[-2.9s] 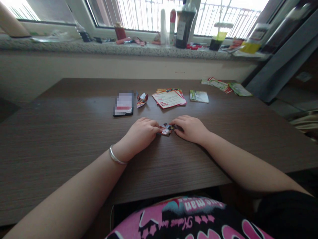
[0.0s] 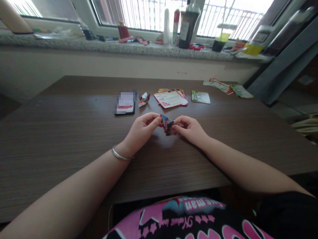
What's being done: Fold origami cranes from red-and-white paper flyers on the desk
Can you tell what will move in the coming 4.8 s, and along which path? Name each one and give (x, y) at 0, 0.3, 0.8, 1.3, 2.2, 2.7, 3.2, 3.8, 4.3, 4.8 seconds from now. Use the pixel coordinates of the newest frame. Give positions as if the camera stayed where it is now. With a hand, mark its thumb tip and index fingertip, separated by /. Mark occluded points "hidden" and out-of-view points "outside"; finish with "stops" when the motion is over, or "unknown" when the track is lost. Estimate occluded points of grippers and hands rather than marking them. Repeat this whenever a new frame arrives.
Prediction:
partly folded colorful flyer paper: (167, 125) (168, 126) (169, 126) (168, 131) (167, 129) (170, 125) (168, 127) stops
left hand: (165, 118)/(164, 122) (166, 122)/(164, 121) (168, 123)/(165, 123) (170, 124)/(166, 124) (167, 125)/(165, 122) (168, 127)/(168, 122) (164, 131)/(166, 124) stops
right hand: (171, 127)/(172, 127) (170, 131)/(169, 123) (176, 128)/(169, 124) (170, 129)/(170, 123) (168, 129)/(170, 127) (172, 123)/(175, 118) (169, 132)/(170, 121) (167, 138)/(169, 122) (170, 131)/(169, 123) (170, 133)/(170, 124)

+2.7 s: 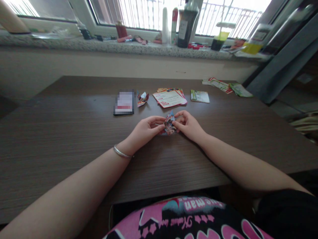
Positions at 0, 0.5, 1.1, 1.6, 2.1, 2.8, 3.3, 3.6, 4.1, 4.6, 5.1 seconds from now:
partly folded colorful flyer paper: (170, 125) (168, 127) (169, 128) (167, 127) (168, 127) (168, 127) (168, 126) (168, 129) (168, 131) (168, 131) (171, 132)
left hand: (167, 127)/(168, 122) (164, 131)/(166, 123) (165, 133)/(167, 126) (165, 131)/(164, 125) (165, 131)/(165, 123) (165, 131)/(167, 129) (163, 130)/(167, 130) (162, 130)/(165, 131) (160, 131)/(165, 132) (157, 133)/(162, 133) (167, 137)/(169, 136)
right hand: (172, 123)/(175, 118) (169, 131)/(170, 120) (166, 137)/(168, 122) (169, 130)/(168, 123) (170, 132)/(169, 123) (171, 131)/(171, 131) (173, 130)/(168, 131) (173, 130)/(168, 131) (174, 130)/(171, 132) (180, 131)/(175, 133) (173, 132)/(170, 129)

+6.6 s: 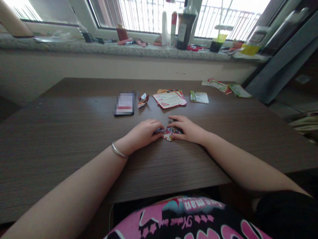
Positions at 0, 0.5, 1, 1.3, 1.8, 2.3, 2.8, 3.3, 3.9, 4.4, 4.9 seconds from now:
left hand: (163, 135)/(164, 131) (164, 137)/(166, 131) (162, 130)/(165, 128) (160, 130)/(164, 130) (161, 133)/(165, 134) (163, 136)/(170, 134) (164, 135)/(170, 132) (162, 135)/(167, 134) (165, 134)/(162, 125) (165, 134)/(164, 129) (164, 130)/(165, 130)
right hand: (172, 136)/(168, 128) (173, 136)/(171, 130) (173, 128)/(174, 123) (173, 132)/(173, 131) (171, 142)/(169, 135) (173, 131)/(167, 128) (174, 127)/(173, 128) (171, 128)/(174, 123) (168, 136)/(169, 125) (169, 135)/(170, 127) (171, 129)/(169, 128)

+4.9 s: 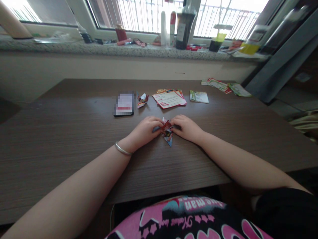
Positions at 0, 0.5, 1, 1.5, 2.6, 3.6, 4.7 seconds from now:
right hand: (171, 129)/(169, 128) (171, 130)/(166, 131) (171, 131)/(167, 132) (171, 132)/(170, 132) (169, 137)/(168, 123) (173, 135)/(170, 126) (172, 133)/(172, 133)

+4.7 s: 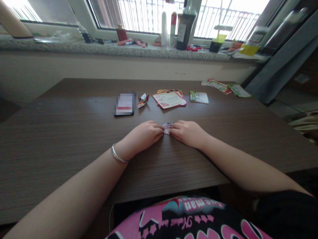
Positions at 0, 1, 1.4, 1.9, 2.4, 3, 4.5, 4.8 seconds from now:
left hand: (163, 134)/(164, 135) (166, 134)/(164, 133) (165, 133)/(162, 133) (164, 133)/(163, 134) (162, 134)/(166, 133) (163, 135)/(166, 134) (157, 135)/(161, 137) (157, 136)/(161, 137)

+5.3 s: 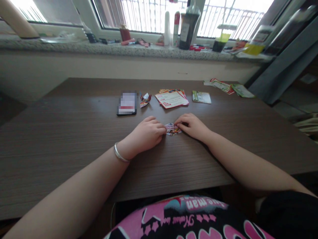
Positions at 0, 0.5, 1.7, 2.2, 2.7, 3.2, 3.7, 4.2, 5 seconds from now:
partly folded colorful flyer paper: (172, 129) (170, 138) (170, 130) (169, 130) (168, 130) (170, 129) stops
left hand: (162, 134)/(166, 135) (164, 134)/(167, 131) (168, 133)/(168, 131) (166, 133)/(164, 134) (166, 133)/(164, 133) (167, 136)/(167, 134) stops
right hand: (177, 125)/(174, 125) (175, 136)/(172, 136) (172, 136)/(172, 132) (171, 135)/(172, 133) (172, 134)/(171, 133) (174, 131)/(176, 133) stops

